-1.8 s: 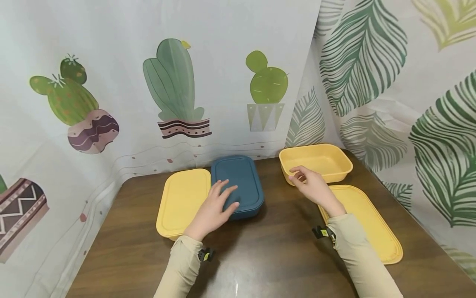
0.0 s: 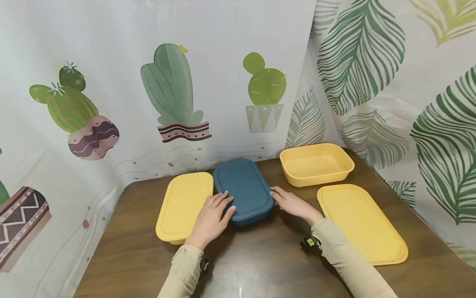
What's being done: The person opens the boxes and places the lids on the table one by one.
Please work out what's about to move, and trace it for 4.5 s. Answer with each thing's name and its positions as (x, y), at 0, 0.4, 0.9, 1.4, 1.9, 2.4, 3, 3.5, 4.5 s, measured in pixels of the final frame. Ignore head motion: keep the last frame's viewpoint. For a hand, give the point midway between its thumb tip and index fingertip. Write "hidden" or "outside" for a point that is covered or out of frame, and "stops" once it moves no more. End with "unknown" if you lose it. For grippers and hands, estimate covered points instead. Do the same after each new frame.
dark blue lid: (243, 189) (245, 188) (249, 190) (249, 194) (244, 193) (240, 194) (237, 193) (234, 191) (229, 188)
dark blue box: (251, 220) (253, 220) (259, 222) (261, 228) (258, 223) (256, 220) (253, 217) (252, 214) (245, 208)
yellow box with lid on: (184, 206) (184, 206) (184, 206) (184, 206) (178, 208) (175, 210) (171, 210) (169, 210) (164, 212)
left hand: (236, 204) (235, 203) (241, 208) (253, 219) (256, 219) (257, 218) (254, 215) (252, 212) (248, 205)
right hand: (272, 192) (275, 190) (279, 187) (280, 184) (272, 176) (265, 172) (261, 168) (260, 166) (254, 161)

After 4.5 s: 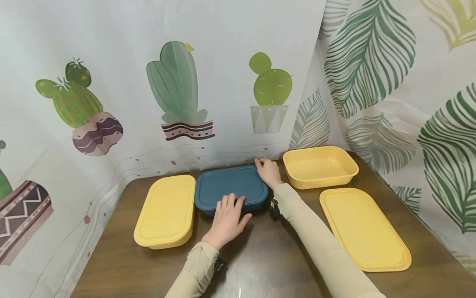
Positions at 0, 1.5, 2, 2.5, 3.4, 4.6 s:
dark blue box: (248, 209) (236, 210) (240, 207) (241, 207) (241, 206) (239, 203)
left hand: (250, 206) (207, 198) (214, 196) (213, 191) (211, 193) (218, 198)
right hand: (258, 162) (253, 188) (258, 185) (259, 183) stops

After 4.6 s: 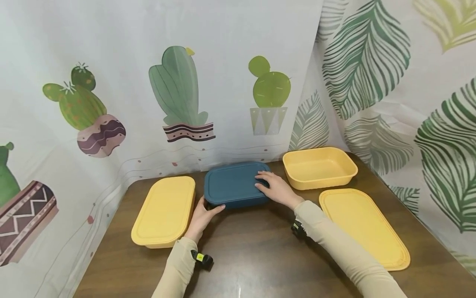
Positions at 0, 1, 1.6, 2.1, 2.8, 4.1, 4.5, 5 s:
right hand: (257, 181) (254, 189) (254, 192) (254, 193) (253, 191) (250, 191) (249, 191) unknown

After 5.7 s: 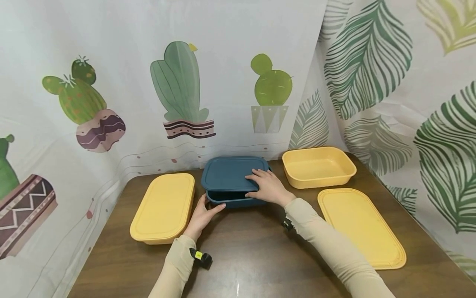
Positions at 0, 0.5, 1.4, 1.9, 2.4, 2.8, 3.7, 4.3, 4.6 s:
dark blue lid: (235, 174) (234, 173) (234, 172) (233, 171) (233, 170) (233, 170) (231, 167) (234, 163) (237, 159)
dark blue box: (238, 200) (238, 200) (239, 197) (238, 196) (238, 194) (238, 193) (239, 190) stops
right hand: (247, 187) (247, 187) (248, 182) (248, 180) (252, 176) (252, 175) (251, 172) (254, 170) (256, 167)

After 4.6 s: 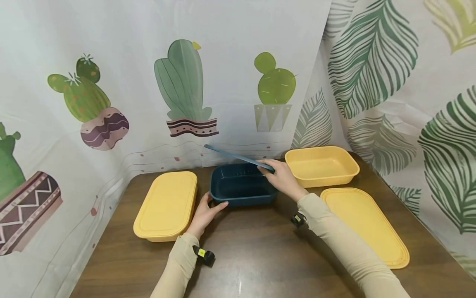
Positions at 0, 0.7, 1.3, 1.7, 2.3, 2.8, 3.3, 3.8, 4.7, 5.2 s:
dark blue lid: (239, 157) (244, 151) (246, 151) (244, 153) (245, 162) (245, 170) (246, 180) (248, 199) (257, 210) (261, 218)
dark blue box: (243, 185) (243, 187) (242, 187) (239, 190) (227, 194) (225, 198) (240, 182) (255, 165) (245, 172) (245, 176)
right hand: (259, 166) (263, 163) (267, 166) (267, 165) (269, 162) (270, 164) (270, 172) (269, 184) (274, 192) (276, 199)

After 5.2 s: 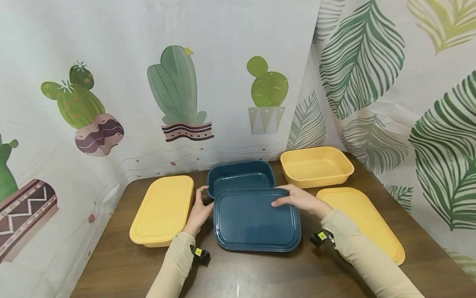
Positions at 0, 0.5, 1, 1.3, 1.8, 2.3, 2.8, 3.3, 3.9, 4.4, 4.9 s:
dark blue lid: (257, 219) (258, 223) (259, 224) (258, 226) (259, 226) (259, 229) (259, 231) stops
right hand: (271, 200) (272, 204) (272, 204) (272, 205) (275, 209) (275, 212) (276, 212) (277, 214) stops

